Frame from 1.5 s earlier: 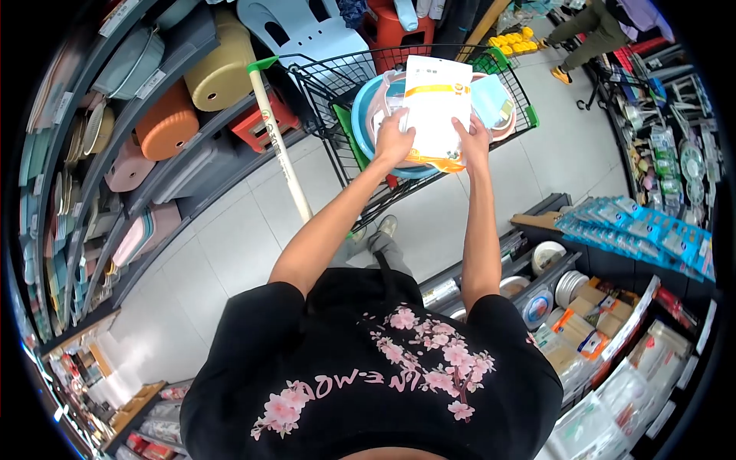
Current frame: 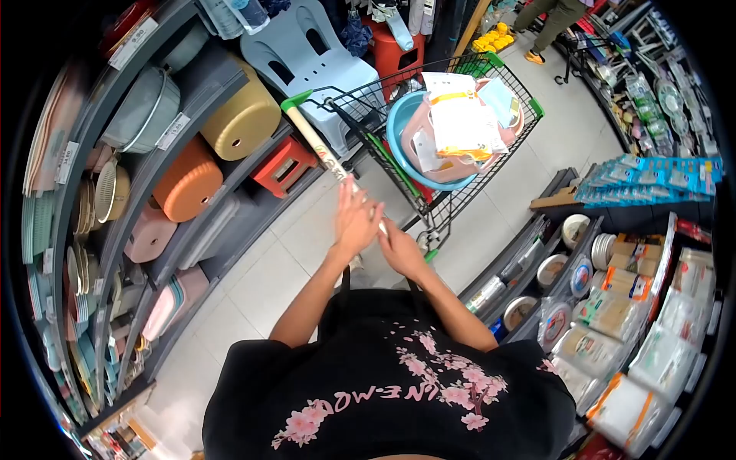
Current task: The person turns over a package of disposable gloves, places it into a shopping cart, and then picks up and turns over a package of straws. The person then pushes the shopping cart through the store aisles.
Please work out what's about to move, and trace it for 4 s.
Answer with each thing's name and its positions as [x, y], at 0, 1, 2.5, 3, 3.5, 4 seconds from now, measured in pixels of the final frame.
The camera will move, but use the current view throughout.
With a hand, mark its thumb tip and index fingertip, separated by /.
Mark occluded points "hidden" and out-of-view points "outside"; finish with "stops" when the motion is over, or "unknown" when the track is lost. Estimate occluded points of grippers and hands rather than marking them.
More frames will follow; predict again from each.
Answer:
black wire shopping cart with green trim: [420, 149] [384, 221] [344, 369] [322, 387] [320, 388] [314, 390]
white and orange plastic package: [462, 124] [433, 185] [380, 354] [356, 382] [337, 381] [315, 386]
left hand: [382, 207]/[376, 204] [342, 260]/[342, 254] [310, 400]/[293, 380] [313, 432]/[298, 414] [327, 447]/[309, 436] [339, 453]/[325, 448]
right hand: [382, 234]/[384, 220] [356, 299]/[369, 299] [346, 407]/[357, 404] [354, 432]/[363, 430] [371, 439]/[377, 436] [382, 441]/[385, 434]

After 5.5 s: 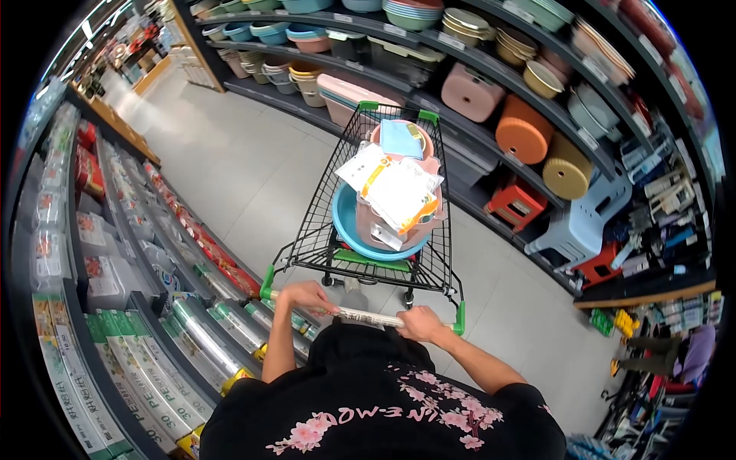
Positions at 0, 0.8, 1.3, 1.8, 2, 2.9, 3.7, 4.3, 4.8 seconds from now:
black wire shopping cart with green trim: [377, 219] [374, 221] [330, 212] [305, 193] [300, 166] [288, 110] [252, 92] [240, 82] [230, 68]
white and orange plastic package: [401, 197] [396, 193] [345, 174] [310, 146] [304, 124] [282, 78] [250, 68] [239, 58] [229, 51]
left hand: [341, 310]/[330, 313] [396, 312]/[386, 317] [361, 286]/[359, 293] [341, 242]/[341, 249] [332, 209]/[332, 219] [314, 139]/[315, 147] [277, 114]/[278, 120] [257, 100]/[259, 106] [244, 86]/[245, 92]
right hand: [403, 327]/[407, 323] [439, 307]/[445, 305] [417, 273]/[421, 269] [394, 222]/[398, 218] [383, 193]/[386, 190] [355, 125]/[356, 123] [319, 101]/[321, 100] [298, 88]/[299, 87] [280, 75]/[281, 75]

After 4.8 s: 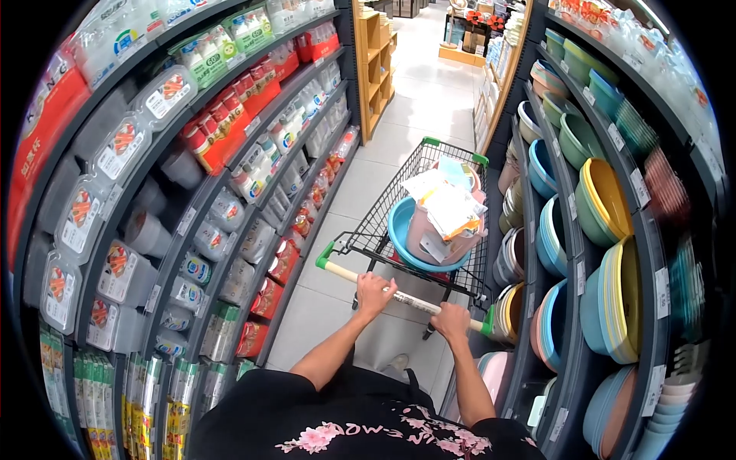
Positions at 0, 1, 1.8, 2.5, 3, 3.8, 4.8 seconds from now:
black wire shopping cart with green trim: [425, 233] [435, 164] [440, 142] [443, 124] [427, 116] [410, 109] [409, 107]
white and orange plastic package: [452, 210] [454, 149] [453, 127] [451, 110] [438, 103] [425, 94] [423, 96]
left hand: [396, 282]/[389, 289] [425, 217]/[413, 214] [424, 178]/[412, 179] [418, 153]/[408, 154] [398, 132]/[392, 139] [375, 119]/[369, 123] [386, 127]/[380, 131]
right hand: [441, 314]/[444, 312] [456, 237]/[460, 237] [452, 202]/[456, 202] [445, 174]/[448, 176] [428, 159]/[430, 160] [393, 143]/[396, 145] [391, 144]/[396, 146]

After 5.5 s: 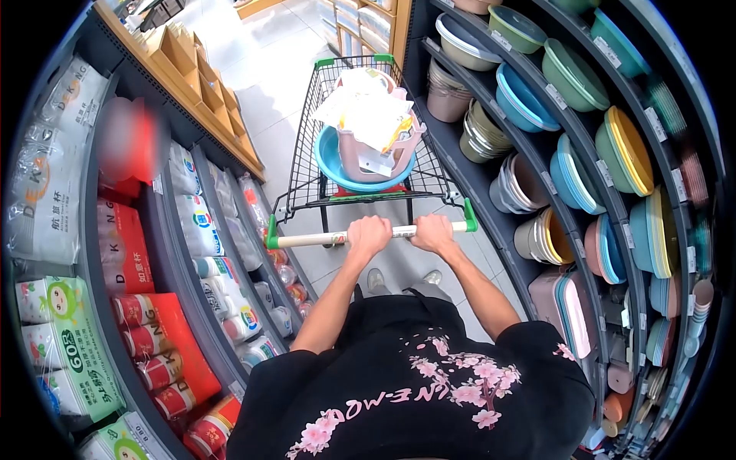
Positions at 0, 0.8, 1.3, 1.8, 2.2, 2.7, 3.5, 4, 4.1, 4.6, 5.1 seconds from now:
black wire shopping cart with green trim: [366, 155] [373, 155] [400, 144] [395, 127] [373, 118] [362, 102] [371, 65] [370, 56] [370, 57] [355, 54] [351, 56]
white and orange plastic package: [377, 118] [392, 126] [408, 108] [397, 91] [377, 82] [363, 67] [365, 41] [366, 34] [364, 35] [353, 32] [348, 32]
left hand: [387, 220]/[379, 231] [411, 227]/[401, 243] [428, 204]/[421, 217] [429, 178]/[424, 192] [421, 158]/[417, 172] [415, 131]/[413, 145] [403, 98]/[401, 111] [404, 86]/[408, 95] [404, 86]/[408, 95] [378, 80]/[382, 91] [376, 76]/[380, 87]
right hand: [419, 236]/[422, 233] [435, 242]/[438, 239] [452, 215]/[456, 211] [455, 187]/[456, 183] [444, 165]/[446, 162] [435, 136]/[437, 134] [427, 102]/[428, 102] [426, 95]/[427, 95] [426, 94]/[426, 94] [422, 86]/[423, 82] [391, 96]/[388, 93]

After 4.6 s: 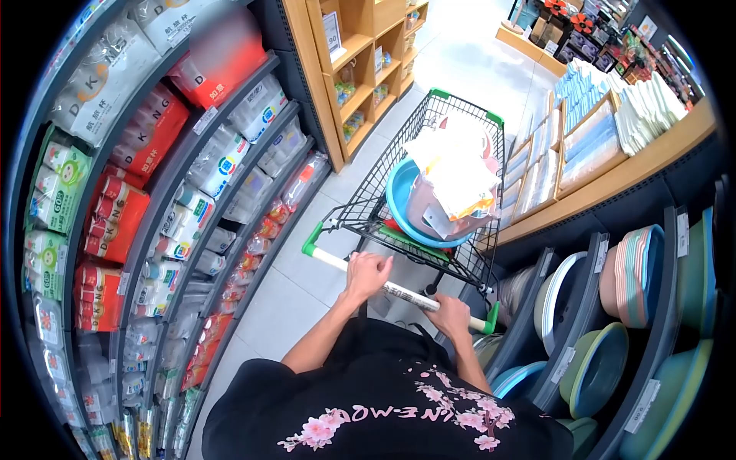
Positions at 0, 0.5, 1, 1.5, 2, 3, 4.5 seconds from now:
black wire shopping cart with green trim: [428, 204] [424, 201] [428, 208] [441, 213] [443, 213] [412, 248] [347, 287]
white and orange plastic package: [461, 178] [456, 172] [455, 181] [474, 186] [474, 190] [451, 216] [378, 266]
left hand: [394, 259]/[384, 271] [402, 252]/[394, 263] [396, 256]/[388, 271] [399, 260]/[394, 271] [393, 268]/[390, 282] [379, 289]/[372, 297] [320, 346]/[318, 350]
right hand: [426, 309]/[438, 306] [391, 282]/[400, 273] [390, 280]/[404, 277] [404, 292]/[409, 271] [414, 301]/[421, 299] [398, 317]/[406, 313] [346, 366]/[356, 366]

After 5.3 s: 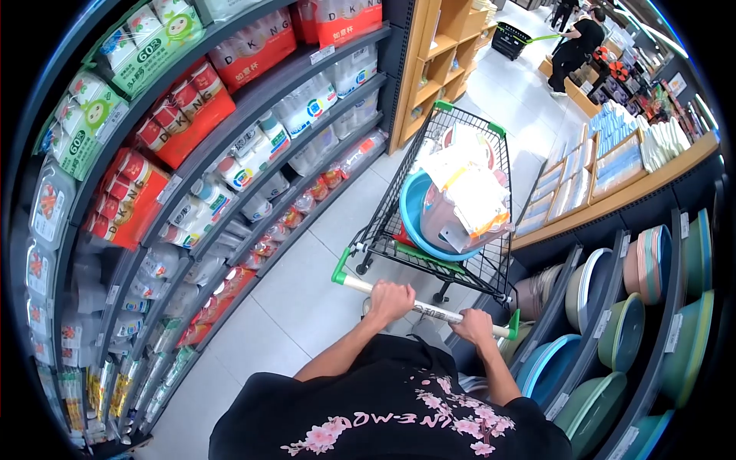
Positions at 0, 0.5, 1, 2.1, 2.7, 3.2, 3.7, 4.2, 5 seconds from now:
black wire shopping cart with green trim: [444, 213] [446, 220] [461, 234] [440, 271] [422, 280] [414, 292] [398, 320] [384, 348] [351, 374]
white and orange plastic package: [477, 198] [477, 200] [483, 207] [455, 237] [436, 248] [419, 267] [394, 292] [366, 325] [314, 365]
left hand: [413, 287]/[403, 297] [416, 291]/[410, 303] [424, 304]/[420, 316] [435, 349]/[432, 362] [413, 372]/[411, 384] [425, 386]/[425, 397] [433, 401]/[437, 409] [478, 384]/[459, 391] [425, 388]/[420, 388]
right hand: [453, 321]/[465, 320] [463, 327]/[473, 327] [475, 333]/[483, 330] [486, 354]/[488, 345] [486, 359]/[488, 348] [491, 356]/[488, 348] [492, 355]/[488, 349] [479, 352]/[473, 345] [431, 356]/[429, 349]

